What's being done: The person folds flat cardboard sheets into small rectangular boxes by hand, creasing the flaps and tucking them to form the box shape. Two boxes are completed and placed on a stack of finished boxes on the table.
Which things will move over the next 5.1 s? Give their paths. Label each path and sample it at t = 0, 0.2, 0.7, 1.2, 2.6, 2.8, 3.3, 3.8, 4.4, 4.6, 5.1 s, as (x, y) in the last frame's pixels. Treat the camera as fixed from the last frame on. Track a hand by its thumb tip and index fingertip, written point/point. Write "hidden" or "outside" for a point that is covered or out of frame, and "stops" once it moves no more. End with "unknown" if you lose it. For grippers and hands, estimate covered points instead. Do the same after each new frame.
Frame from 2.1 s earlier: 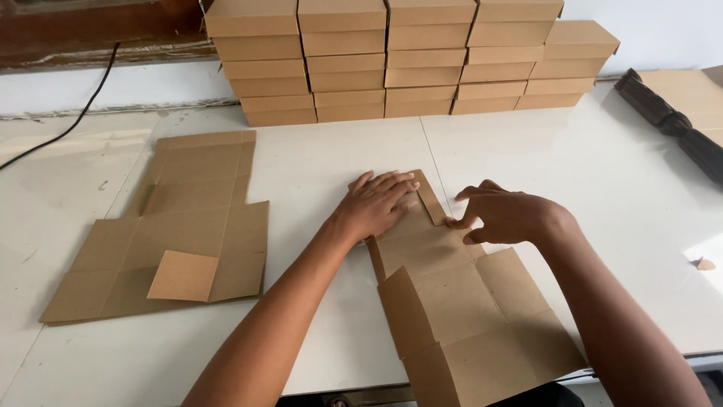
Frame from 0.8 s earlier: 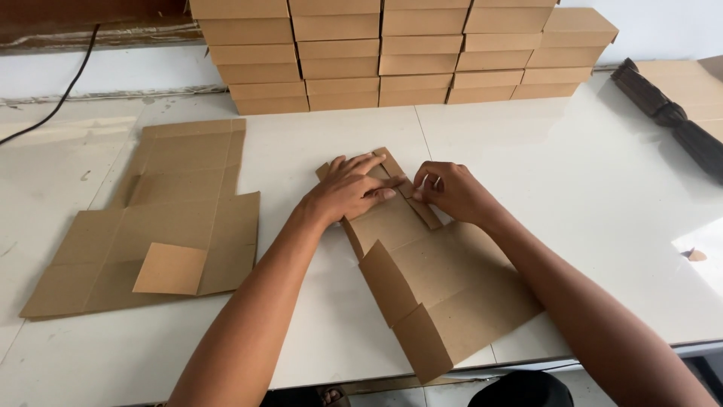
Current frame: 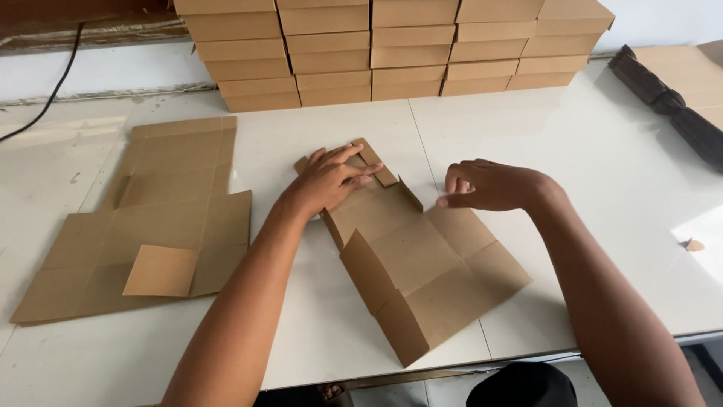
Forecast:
brown cardboard box blank: (407, 246) (405, 245) (406, 245) (405, 246) (387, 231) (387, 230) (390, 229) (378, 222) (413, 167) stops
left hand: (373, 178)/(379, 172) (371, 176)/(378, 170) (371, 177)/(377, 171) (369, 174)/(378, 166) (358, 166)/(359, 163) (356, 165)/(361, 161) (354, 165)/(361, 153) (320, 136)/(325, 130) (403, 182)/(398, 169) (376, 164)/(372, 161) (383, 166)/(369, 163)
right hand: (440, 203)/(451, 195) (446, 173)/(455, 192) (420, 217)/(426, 204) (449, 257)/(462, 237) (457, 245)/(473, 239) (458, 254)/(473, 246) (489, 283)/(505, 262) (443, 272)/(428, 210) (470, 160)/(469, 154) (463, 172)/(468, 137) (469, 173)/(456, 135)

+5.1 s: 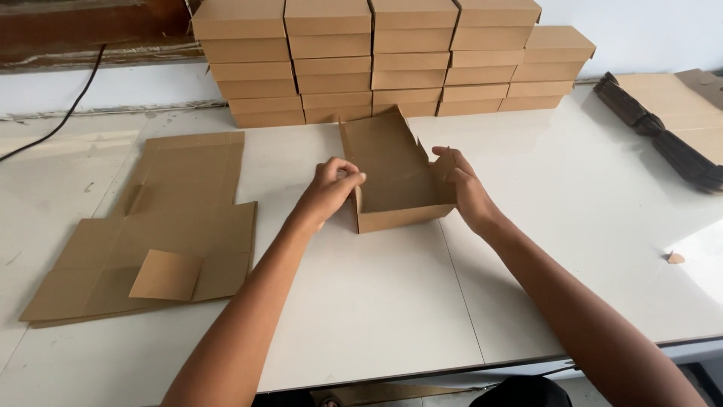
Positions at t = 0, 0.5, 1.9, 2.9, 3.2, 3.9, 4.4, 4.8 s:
left hand: (367, 177)/(354, 174) (373, 159)/(346, 135) (336, 150)/(330, 104) (317, 136)/(323, 113) (312, 128)/(312, 118) (311, 127)/(314, 132) (328, 143)/(339, 142) (337, 137)/(330, 110)
right hand: (445, 184)/(435, 149) (429, 190)/(422, 153) (434, 161)/(471, 116) (440, 160)/(461, 127) (435, 161)/(463, 122) (441, 152)/(468, 114) (445, 152)/(453, 116) (444, 154)/(443, 117)

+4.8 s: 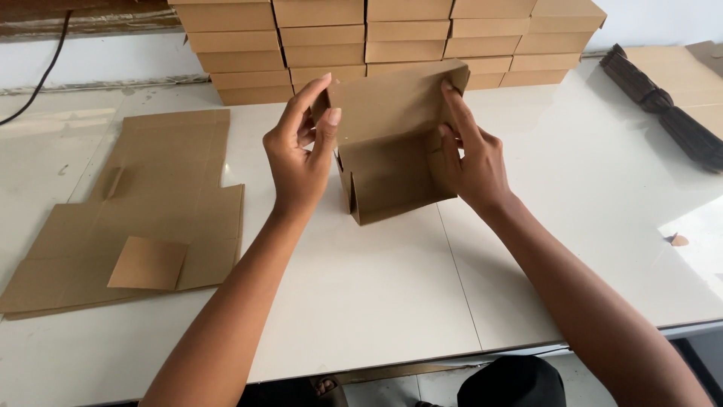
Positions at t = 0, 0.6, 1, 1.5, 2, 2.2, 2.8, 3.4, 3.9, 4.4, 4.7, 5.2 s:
brown cardboard box blank: (395, 142) (399, 148) (406, 154) (406, 156) (417, 160) (419, 159) (415, 157) (406, 155) stops
left hand: (334, 111)/(326, 80) (337, 125)/(334, 97) (346, 129)/(349, 107) (343, 127)/(346, 106) (374, 149)/(371, 121) (387, 175)/(386, 135) (389, 191)/(383, 135) (378, 174)/(374, 121) (358, 156)/(364, 124) (349, 176)/(371, 143) (364, 177)/(372, 145) (364, 171)/(369, 150)
right hand: (449, 132)/(450, 90) (436, 133)/(455, 120) (455, 133)/(468, 103) (441, 174)/(444, 118) (462, 138)/(468, 161) (462, 140)/(450, 116) (470, 166)/(443, 111) (452, 166)/(441, 124) stops

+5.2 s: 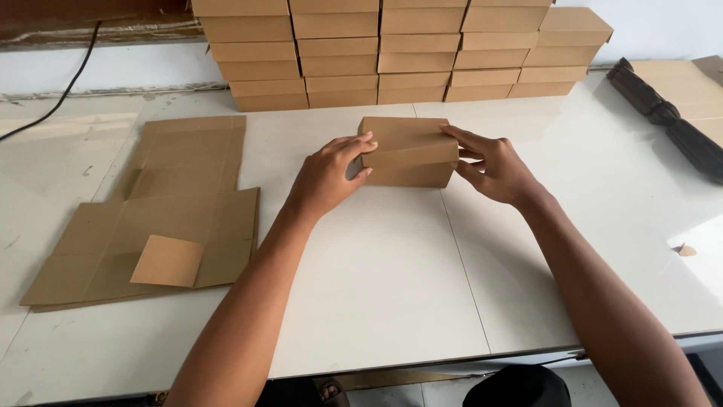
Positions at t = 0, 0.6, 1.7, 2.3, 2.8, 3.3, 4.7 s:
brown cardboard box blank: (407, 151) (406, 152) (389, 154) (388, 153) (384, 151) (384, 147) (673, 9)
left hand: (367, 172)/(372, 152) (366, 172)/(375, 153) (372, 173)/(377, 148) (366, 172)/(376, 147) (361, 166)/(364, 144) (360, 169)/(356, 131) (387, 181)/(393, 180)
right hand: (455, 164)/(445, 125) (469, 167)/(450, 133) (432, 169)/(430, 140) (442, 166)/(429, 144) (434, 173)/(426, 147) (431, 160)/(424, 142) (720, 31)/outside

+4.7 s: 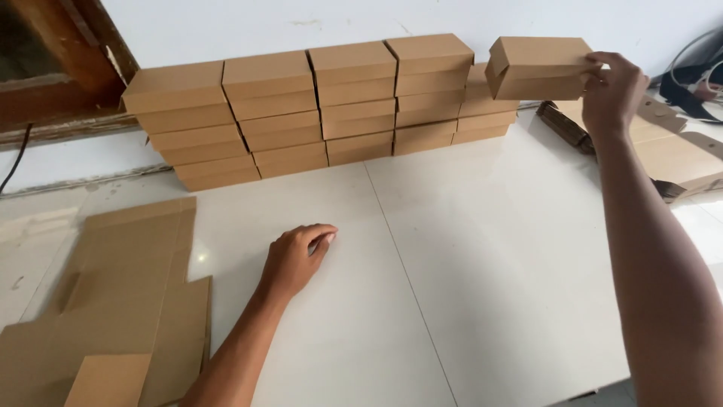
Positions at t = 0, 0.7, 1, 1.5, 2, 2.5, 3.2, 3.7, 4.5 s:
brown cardboard box blank: (540, 68) (506, 55) stops
brown cardboard box blank: (119, 317) (119, 317) (119, 317) (119, 317) (104, 319) (157, 270) (368, 210) (372, 226) (374, 218)
left hand: (328, 238)/(335, 234) (325, 240)/(334, 239) (326, 237)/(334, 235) (341, 229)/(348, 224) (339, 235)/(345, 232) (388, 267)/(390, 268) (364, 256)/(364, 260) (377, 268)/(369, 234) (363, 239)/(352, 212)
right hand: (588, 76)/(590, 53) (554, 69)/(573, 28) (396, 118)/(382, 104) outside/(131, 335) (160, 364)/(132, 329) (260, 216)/(241, 221) (433, 233)/(434, 230) (409, 250)/(400, 240) (380, 255)/(373, 224)

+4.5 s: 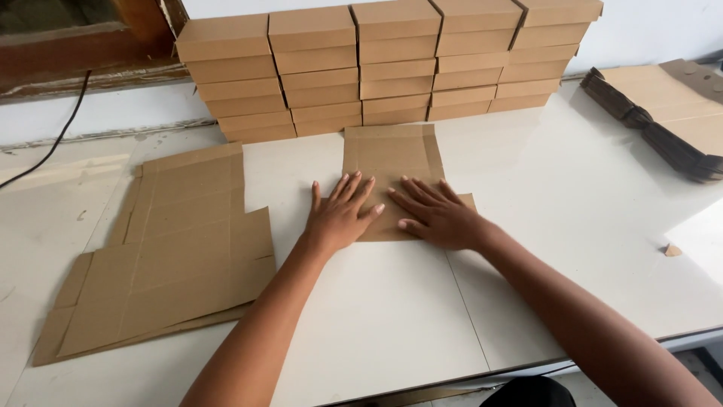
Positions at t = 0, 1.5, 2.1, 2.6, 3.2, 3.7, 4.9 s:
brown cardboard box blank: (393, 187) (381, 199) (392, 202) (394, 209) (393, 207) (386, 207) (388, 205)
left hand: (381, 207)/(372, 181) (398, 263)/(389, 212) (385, 205)/(361, 206) (401, 226)/(398, 204) (388, 216)/(385, 192) (403, 231)/(394, 198) (362, 250)/(360, 195)
right hand: (397, 223)/(392, 194) (404, 238)/(399, 203) (446, 213)/(433, 195) (440, 215)/(432, 191) (424, 201)/(425, 172) (396, 217)/(394, 185) (417, 226)/(410, 189)

